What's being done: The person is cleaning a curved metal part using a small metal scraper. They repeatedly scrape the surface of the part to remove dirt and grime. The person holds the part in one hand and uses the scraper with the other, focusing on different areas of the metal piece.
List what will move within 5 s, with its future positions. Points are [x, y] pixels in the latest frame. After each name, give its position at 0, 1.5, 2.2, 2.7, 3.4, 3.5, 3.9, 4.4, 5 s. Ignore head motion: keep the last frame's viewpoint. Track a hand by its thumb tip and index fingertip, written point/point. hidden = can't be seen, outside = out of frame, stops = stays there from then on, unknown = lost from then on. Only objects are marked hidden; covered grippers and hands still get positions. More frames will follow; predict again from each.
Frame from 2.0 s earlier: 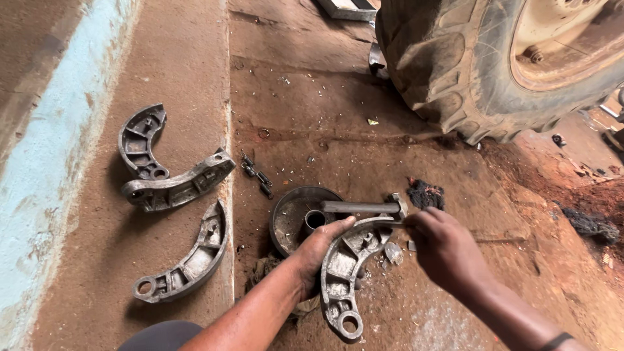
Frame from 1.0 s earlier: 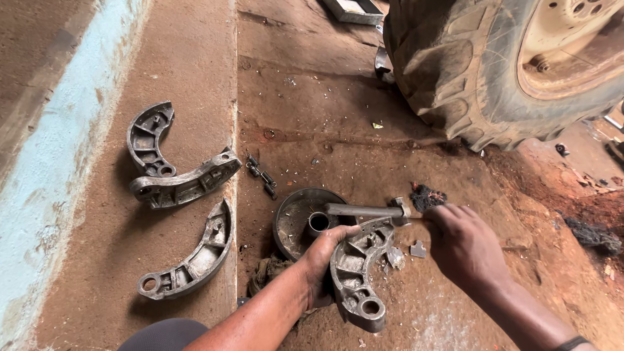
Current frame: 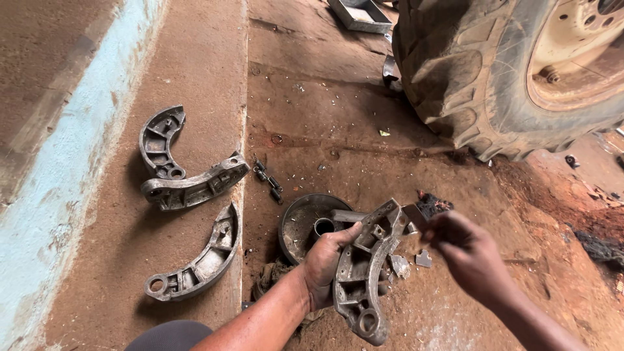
small flat metal scraper: [417, 218] [397, 233] [398, 217] [392, 228] [382, 222] [380, 222] [387, 225] [410, 209] [388, 241]
left hand: [359, 221]/[385, 243] [359, 215]/[377, 248] [356, 217]/[381, 243] [362, 222]/[373, 263] [358, 214]/[384, 242] [359, 215]/[385, 240] [364, 219]/[368, 242] [381, 238]/[363, 242] [351, 209]/[373, 241]
right hand: [432, 240]/[424, 238] [401, 241]/[384, 232] [412, 227]/[403, 212] [399, 239]/[395, 230] [385, 253]/[380, 219] [389, 254]/[385, 220] [387, 250]/[391, 221] [422, 225]/[416, 209] [407, 261]/[398, 247]

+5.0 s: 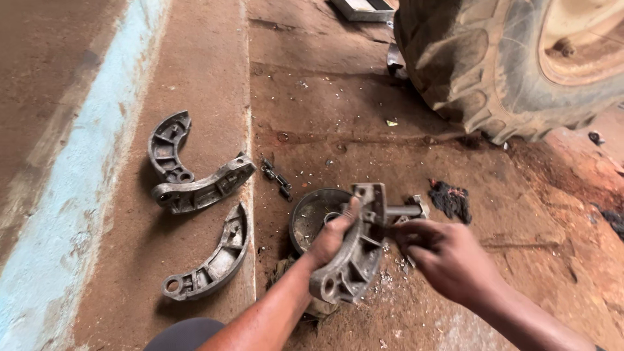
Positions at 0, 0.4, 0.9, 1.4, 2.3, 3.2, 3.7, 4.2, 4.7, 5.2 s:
small flat metal scraper: [390, 231] [394, 220] [390, 225] [377, 230] [381, 230] [385, 229] [381, 231] [380, 237] [384, 236] [380, 241]
left hand: [351, 202]/[375, 232] [358, 205]/[376, 229] [352, 204]/[370, 221] [343, 203]/[371, 216] stops
right hand: [410, 249]/[400, 236] [409, 226]/[396, 214] [403, 230]/[384, 223] [387, 239]/[382, 220] [394, 240]/[386, 230] [383, 241]/[381, 230] [387, 242]/[383, 231] [381, 247]/[378, 243] [398, 242]/[389, 242] [380, 250]/[379, 248]

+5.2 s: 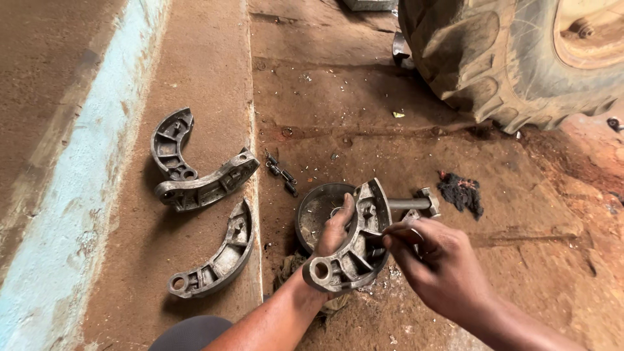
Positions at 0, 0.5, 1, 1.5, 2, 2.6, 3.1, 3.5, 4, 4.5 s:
curved metal brake shoe: [358, 244] [359, 245] [361, 249] [358, 254] [359, 253] [358, 249] [353, 234] [351, 234] [350, 228] [354, 237]
small flat metal scraper: [388, 234] [385, 230] [381, 241] [376, 265] [378, 252] [384, 240] [385, 241] [392, 236] [382, 241] [383, 235]
left hand: [348, 190]/[381, 210] [350, 191]/[381, 207] [351, 194]/[385, 213] [357, 195]/[390, 215] [359, 197]/[390, 228] [359, 189]/[394, 211] [332, 180]/[383, 194] [318, 181]/[369, 188] [320, 180]/[360, 184] [345, 188]/[370, 208]
right hand: [388, 243]/[387, 242] [392, 235]/[386, 232] [388, 246]/[381, 246] [376, 274]/[370, 273] [379, 261]/[373, 250] [383, 239]/[375, 238] [388, 247]/[383, 249] [392, 233]/[383, 230] [390, 249]/[385, 236] [392, 247]/[383, 236]

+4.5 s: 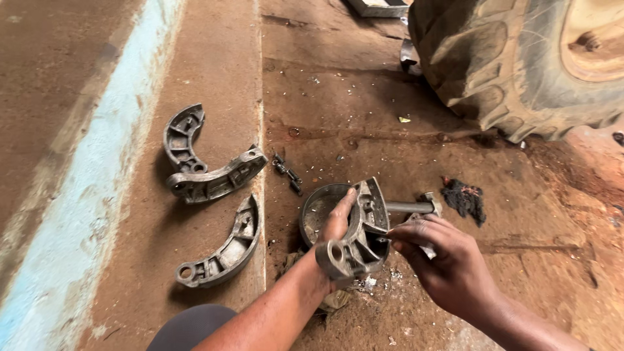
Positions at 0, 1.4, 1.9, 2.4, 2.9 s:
curved metal brake shoe: [361, 237] [363, 222] [360, 222] [351, 216] [358, 220]
left hand: [354, 188]/[378, 209] [360, 190]/[372, 178] [358, 188]/[372, 175] [340, 176]/[362, 178] [345, 185]/[365, 172]

